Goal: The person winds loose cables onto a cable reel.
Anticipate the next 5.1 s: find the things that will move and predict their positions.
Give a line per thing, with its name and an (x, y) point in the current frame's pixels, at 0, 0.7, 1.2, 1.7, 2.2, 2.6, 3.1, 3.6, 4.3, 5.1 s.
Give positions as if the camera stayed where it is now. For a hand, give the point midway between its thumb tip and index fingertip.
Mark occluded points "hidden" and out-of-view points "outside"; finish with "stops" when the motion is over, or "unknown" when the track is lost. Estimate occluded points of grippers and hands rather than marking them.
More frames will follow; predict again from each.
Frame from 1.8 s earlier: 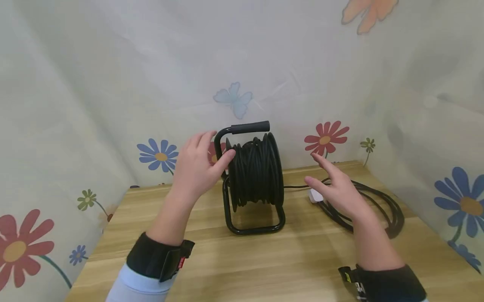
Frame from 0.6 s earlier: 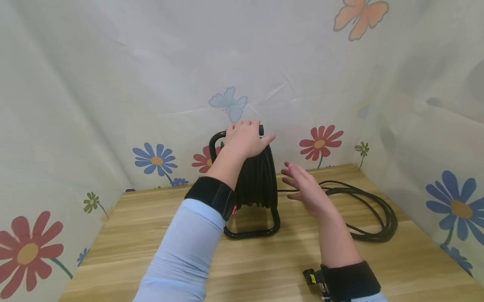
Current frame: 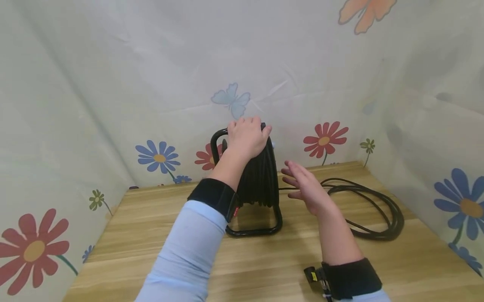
black cable reel: (255, 180) (244, 183) (231, 188) (219, 193) (211, 196) (208, 199) (210, 200) (211, 199) (199, 198) (180, 202)
left hand: (268, 127) (264, 130) (249, 141) (234, 147) (228, 151) (219, 154) (216, 150) (217, 145) (201, 147) (182, 151)
right hand: (289, 163) (278, 165) (261, 170) (246, 178) (238, 188) (235, 192) (257, 179) (275, 170) (258, 173) (233, 176)

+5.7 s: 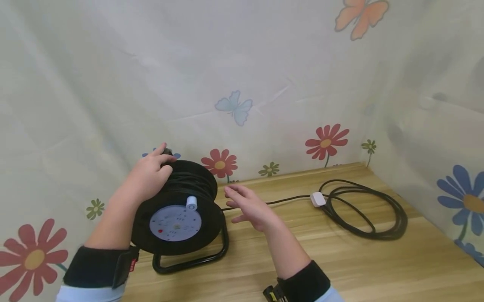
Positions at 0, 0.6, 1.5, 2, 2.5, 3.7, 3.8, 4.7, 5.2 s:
black cable reel: (180, 211) (180, 210) (174, 199) stops
left hand: (178, 161) (176, 158) (194, 208) (195, 207) (200, 207) (200, 208) (199, 208) (193, 209) (193, 208)
right hand: (230, 187) (234, 184) (230, 192) (233, 207) (236, 217) (239, 215) (241, 213) (279, 192) (280, 192)

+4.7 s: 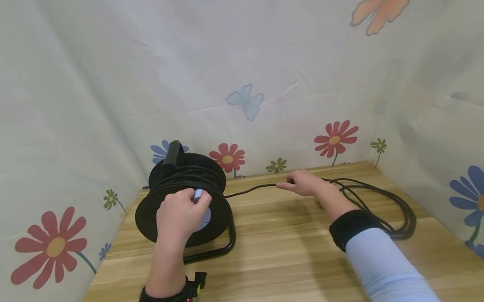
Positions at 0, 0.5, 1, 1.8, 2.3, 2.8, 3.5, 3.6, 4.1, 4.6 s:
black cable reel: (185, 191) (185, 191) (185, 193) (186, 202) stops
loose black cable with white plug: (368, 207) (368, 207) (369, 208) (370, 214) (361, 212) (352, 213) (350, 213) (351, 213) (351, 209) (353, 206)
left hand: (203, 200) (203, 200) (208, 203) (225, 217) (233, 224) (229, 230) stops
right hand: (287, 188) (288, 187) (286, 191) (269, 200) (253, 204) (246, 208) (252, 204) (256, 201) (284, 185) (298, 182)

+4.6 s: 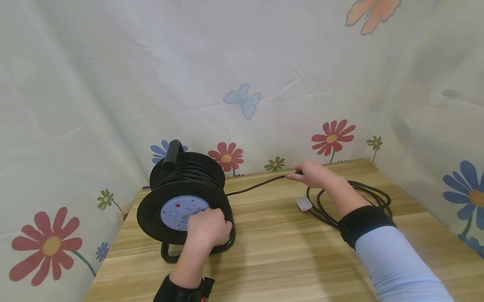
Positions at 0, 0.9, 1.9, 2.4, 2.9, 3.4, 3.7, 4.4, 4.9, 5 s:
loose black cable with white plug: (349, 201) (349, 202) (344, 204) (344, 205) (337, 206) (337, 206) (334, 207) stops
left hand: (228, 224) (224, 233) (200, 242) (184, 242) (169, 239) (170, 242) (161, 237) (156, 233) stops
right hand: (296, 180) (289, 185) (267, 190) (257, 194) (245, 199) (246, 198) (240, 201) (238, 204) (249, 200) (252, 198)

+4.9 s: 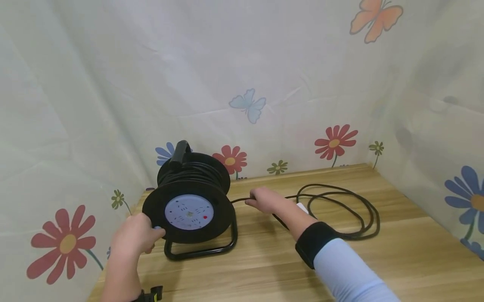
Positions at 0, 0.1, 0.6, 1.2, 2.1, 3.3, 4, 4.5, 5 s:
loose black cable with white plug: (334, 211) (335, 211) (335, 209) (333, 210) (328, 207) (324, 206) (333, 206) (336, 206) (338, 204)
right hand: (253, 203) (256, 201) (287, 188) (301, 185) (316, 178) (324, 176) (339, 170) stops

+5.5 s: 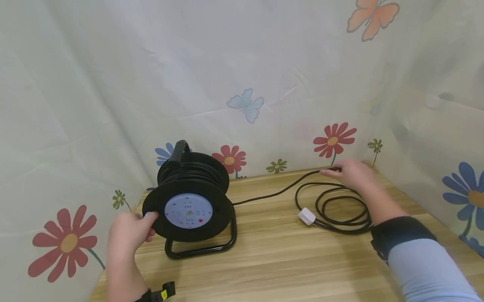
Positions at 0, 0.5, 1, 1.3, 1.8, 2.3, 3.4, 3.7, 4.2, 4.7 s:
left hand: (161, 220) (160, 208) (163, 202) (168, 197) (173, 191) (183, 188) (225, 206) (231, 212) (231, 216) (234, 220)
right hand: (326, 171) (315, 171) (309, 173) (306, 175) (299, 178) (291, 178) (265, 193) (255, 196) (248, 201) (244, 205)

